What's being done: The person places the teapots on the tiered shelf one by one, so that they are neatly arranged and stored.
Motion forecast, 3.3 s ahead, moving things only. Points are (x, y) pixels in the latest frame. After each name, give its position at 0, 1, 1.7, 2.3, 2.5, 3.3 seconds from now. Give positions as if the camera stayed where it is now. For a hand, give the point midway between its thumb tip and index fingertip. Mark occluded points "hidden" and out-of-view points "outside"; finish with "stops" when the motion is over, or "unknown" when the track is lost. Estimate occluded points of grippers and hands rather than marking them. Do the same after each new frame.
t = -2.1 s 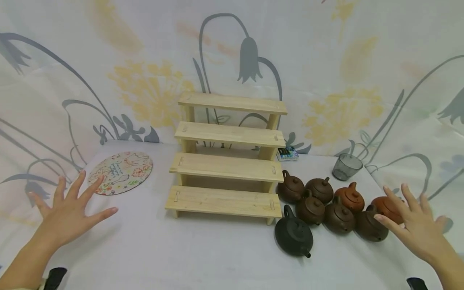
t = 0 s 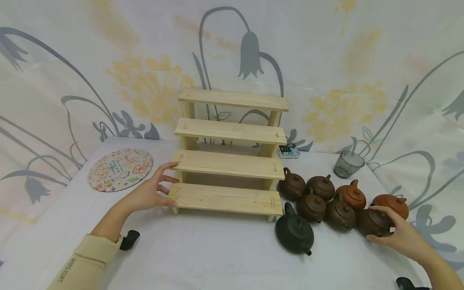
dark brown clay teapot: (373, 223) (365, 200) (321, 176) (283, 148) (268, 141) (218, 97)
right hand: (369, 221) (359, 197) (316, 172) (278, 146) (263, 139) (217, 98)

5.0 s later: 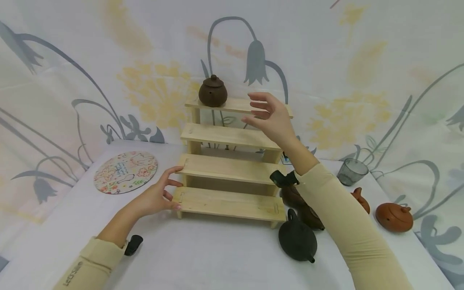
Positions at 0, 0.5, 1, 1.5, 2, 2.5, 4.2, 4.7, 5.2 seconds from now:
reddish clay teapot: (394, 217) (394, 217) (394, 217) (394, 217) (394, 217) hidden hidden hidden (395, 207)

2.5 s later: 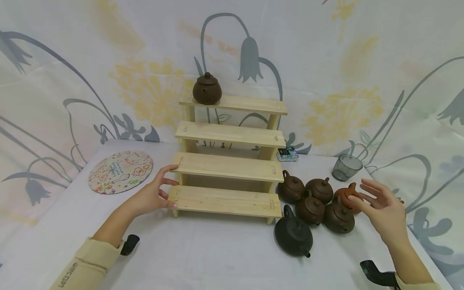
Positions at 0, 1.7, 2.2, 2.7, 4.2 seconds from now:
reddish clay teapot: hidden hidden hidden (387, 201) (324, 137)

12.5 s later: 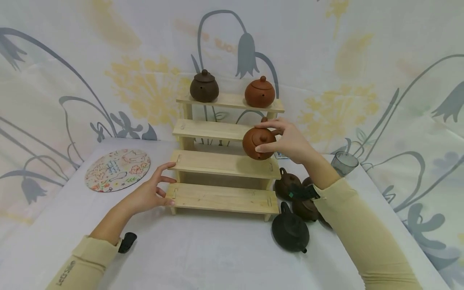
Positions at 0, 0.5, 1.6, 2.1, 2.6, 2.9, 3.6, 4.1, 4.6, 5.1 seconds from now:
reddish clay teapot: (259, 143) (219, 134) (201, 126) stops
right hand: (258, 137) (217, 127) (206, 122) (226, 126) (261, 147) (275, 161) (294, 189) (292, 209) (289, 219) (292, 244)

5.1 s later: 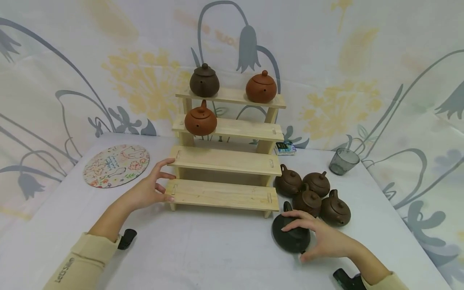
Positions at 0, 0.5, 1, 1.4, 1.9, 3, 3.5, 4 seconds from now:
wide black teapot: (291, 231) (291, 232) (289, 235) (291, 217) (279, 174) (257, 131) (256, 125) (256, 125)
right hand: (292, 242) (289, 240) (287, 242) (290, 224) (279, 180) (254, 132) (253, 128) (258, 127)

